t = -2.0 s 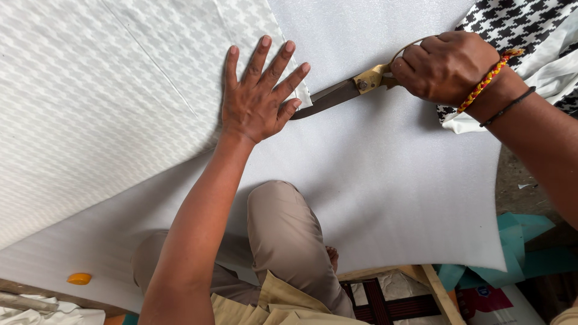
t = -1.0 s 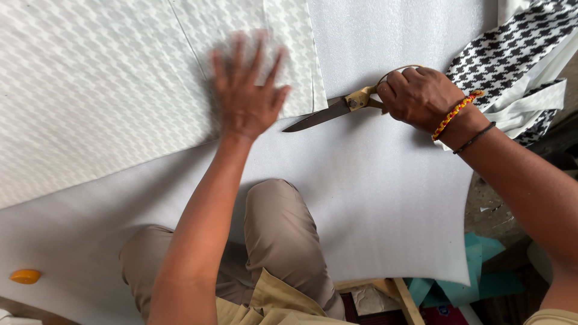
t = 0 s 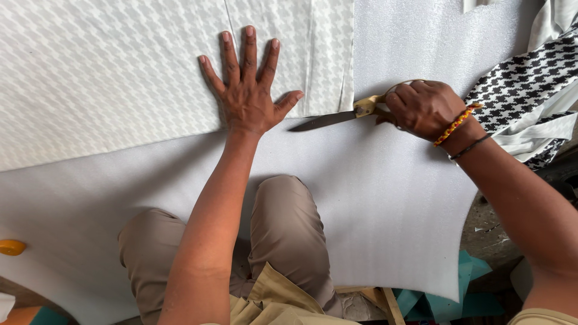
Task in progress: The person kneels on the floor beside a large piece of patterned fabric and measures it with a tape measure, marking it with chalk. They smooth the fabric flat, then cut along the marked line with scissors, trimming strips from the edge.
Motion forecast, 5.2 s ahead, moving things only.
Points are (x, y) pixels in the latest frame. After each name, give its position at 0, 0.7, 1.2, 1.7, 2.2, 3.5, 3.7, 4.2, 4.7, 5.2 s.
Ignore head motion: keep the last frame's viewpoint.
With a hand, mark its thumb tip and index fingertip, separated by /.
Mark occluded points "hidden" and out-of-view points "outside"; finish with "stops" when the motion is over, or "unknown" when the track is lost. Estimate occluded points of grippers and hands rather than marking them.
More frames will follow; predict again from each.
brass-handled tailor's scissors: (364, 108) (351, 114) (322, 114) (300, 120) (305, 121) (270, 126) (264, 130) (245, 123) (208, 127) (188, 134)
left hand: (301, 94)/(273, 45) (297, 88)/(273, 39) (258, 91)/(221, 46) (262, 92)/(227, 42) (235, 87)/(196, 38) (207, 89)/(167, 37) (160, 100)/(120, 51) (162, 102)/(116, 52) (163, 100)/(117, 49) (88, 103)/(27, 65)
right hand: (381, 112)/(394, 101) (365, 117)/(380, 107) (333, 115)/(344, 104) (312, 129)/(322, 110) (314, 134)/(328, 118) (282, 141)/(291, 127) (276, 150)/(279, 128) (257, 138)/(266, 125) (221, 145)/(224, 126) (203, 155)/(202, 132)

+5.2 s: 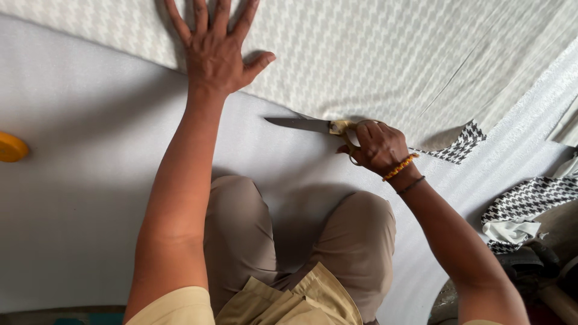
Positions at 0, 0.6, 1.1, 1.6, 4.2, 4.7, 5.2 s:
brass-handled tailor's scissors: (338, 127) (324, 122) (313, 115) (287, 107) (151, 52) (95, 30) (52, 14)
left hand: (279, 54)/outside (276, 53)/outside (274, 52)/outside (182, 4)/outside unknown
right hand: (338, 150)/(358, 132) (326, 143)/(346, 129) (316, 135)/(334, 126) (289, 125)/(306, 111) (162, 81)/(178, 68) (116, 74)/(133, 47) (82, 63)/(95, 31)

